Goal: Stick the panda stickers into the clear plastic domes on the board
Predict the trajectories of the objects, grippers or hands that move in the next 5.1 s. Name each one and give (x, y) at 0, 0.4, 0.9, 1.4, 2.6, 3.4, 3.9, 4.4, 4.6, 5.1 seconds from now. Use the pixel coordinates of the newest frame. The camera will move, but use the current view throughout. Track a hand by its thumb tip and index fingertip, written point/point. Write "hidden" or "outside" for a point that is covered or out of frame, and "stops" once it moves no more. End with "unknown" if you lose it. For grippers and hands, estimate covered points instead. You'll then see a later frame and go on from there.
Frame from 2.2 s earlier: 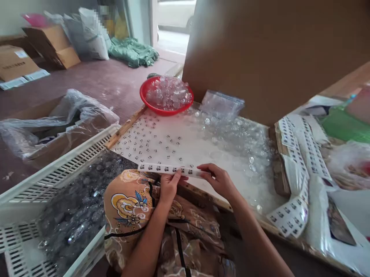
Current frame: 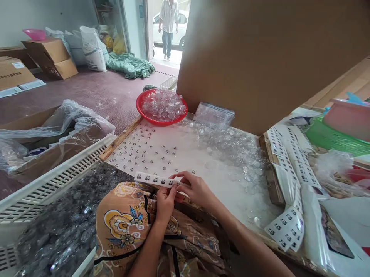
white panda sticker strip: (168, 183) (172, 181) (175, 182) (173, 181) (174, 183) (178, 185) (177, 184) (178, 184) (177, 184) (182, 190)
panda sticker: hidden hidden (184, 184) (183, 184) (206, 178) stops
panda sticker: (171, 183) (175, 181) (177, 182) (176, 182) (177, 183) (203, 158) (201, 162) hidden hidden hidden
panda sticker: (163, 182) (168, 181) (169, 180) (168, 180) (169, 180) (173, 181) (173, 181) (173, 180) (173, 182) (177, 186)
panda sticker: (156, 180) (161, 179) (162, 178) (161, 178) (162, 178) (166, 178) (166, 177) (166, 176) (166, 180) hidden
panda sticker: (147, 178) (153, 178) (154, 176) (153, 176) (155, 176) (158, 174) (159, 173) (159, 173) (158, 177) (163, 183)
panda sticker: (139, 176) (145, 176) (146, 174) (145, 174) (147, 173) (152, 170) (152, 170) (152, 170) (151, 174) (156, 180)
left hand: (177, 184)/(177, 178) (175, 182)/(178, 190) (175, 182)/(177, 190) (175, 182)/(177, 189) (176, 182)/(178, 191) (174, 183)/(176, 194) (175, 183)/(177, 194) (175, 182)/(177, 193) (171, 182)/(176, 190) (173, 181)/(179, 194)
right hand: (181, 183)/(177, 177) (185, 183)/(180, 180) (195, 180)/(192, 176) (191, 183)/(187, 185) (205, 175)/(203, 171) (203, 158)/(206, 160) (202, 162)/(202, 163) (182, 176)/(180, 171) (176, 181)/(173, 180) (181, 187)/(177, 189)

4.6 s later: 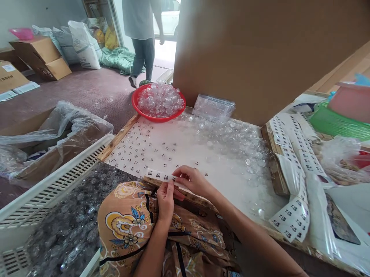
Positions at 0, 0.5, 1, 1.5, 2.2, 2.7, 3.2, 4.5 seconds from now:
white panda sticker strip: (177, 181) (183, 187) stops
panda sticker: (173, 179) (178, 183) (215, 154) (221, 158) (225, 158) (225, 159) (223, 160) (213, 166)
panda sticker: (158, 175) (163, 181) stops
panda sticker: (150, 173) (155, 179) stops
right hand: (176, 179)/(173, 178) (181, 184)/(178, 186) (215, 153)/(217, 155) (223, 158)/(224, 159) (227, 159)/(227, 160) (228, 159)/(229, 161) (222, 158)/(224, 161) (216, 166)/(215, 167)

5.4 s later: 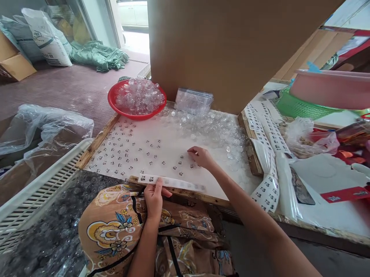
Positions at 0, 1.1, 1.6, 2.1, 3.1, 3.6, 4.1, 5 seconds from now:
white panda sticker strip: (172, 183) (172, 184) (170, 181) (177, 184) (185, 187) stops
panda sticker: hidden hidden (159, 179) (160, 178) (193, 160) hidden hidden hidden
panda sticker: (151, 179) (151, 180) (151, 178) hidden hidden hidden (155, 175) (184, 148)
left hand: (160, 179)/(166, 189) (161, 178)/(167, 186) (156, 179)/(163, 182) (158, 179)/(163, 185) stops
right hand: (191, 153)/(189, 153) (187, 151)/(185, 147) (167, 181)/(160, 179) (165, 176)/(160, 178) (194, 157)/(196, 160) (194, 160)/(193, 155) (155, 175)/(154, 175) (183, 147)/(185, 148)

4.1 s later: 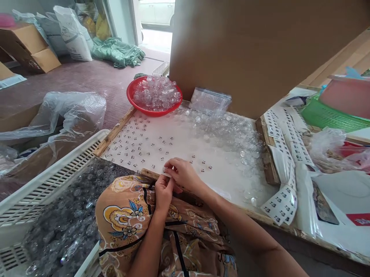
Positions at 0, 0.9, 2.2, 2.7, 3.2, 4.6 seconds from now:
white panda sticker strip: (192, 184) (193, 182) (165, 179) (145, 190) (150, 196) (145, 171)
panda sticker: (165, 169) (195, 147) hidden hidden hidden hidden
panda sticker: hidden hidden (150, 178) (116, 187) (123, 190) hidden
left hand: (174, 175)/(175, 180) (174, 174)/(175, 180) (143, 179)/(141, 179) (105, 187)/(104, 184) (109, 188)/(114, 183) unknown
right hand: (166, 169)/(164, 169) (194, 146)/(196, 147) (160, 168)/(159, 146) (145, 140)/(145, 132) (103, 178)/(98, 170) (174, 154)/(159, 166)

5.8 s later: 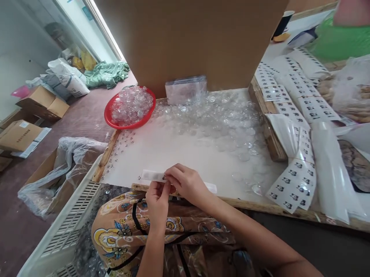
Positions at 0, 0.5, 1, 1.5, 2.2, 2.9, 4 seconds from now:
panda sticker: (164, 178) (172, 174) (192, 138) (193, 140) (192, 145) (197, 159) hidden
right hand: (169, 176)/(165, 178) (176, 173)/(173, 175) (201, 145)/(192, 140) (200, 149)/(193, 141) (195, 155)/(193, 147) (199, 157)/(199, 158) (189, 191)/(184, 182)

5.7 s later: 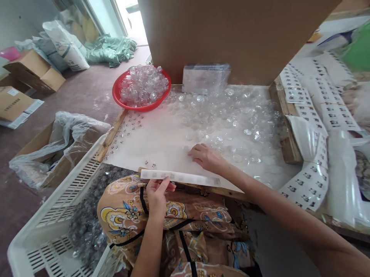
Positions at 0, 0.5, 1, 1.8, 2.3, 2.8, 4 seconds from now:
white panda sticker strip: (180, 178) (186, 179) (193, 189) (185, 197) (181, 193) stops
left hand: (168, 177)/(168, 179) (176, 179)/(177, 182) (178, 189)/(176, 189) (178, 195)/(177, 197) (176, 191)/(175, 193) stops
right hand: (194, 159)/(188, 158) (203, 160)/(203, 162) (200, 166)/(196, 164) (169, 168)/(164, 168) (186, 151)/(181, 151) (188, 151)/(186, 148) (189, 141)/(184, 141)

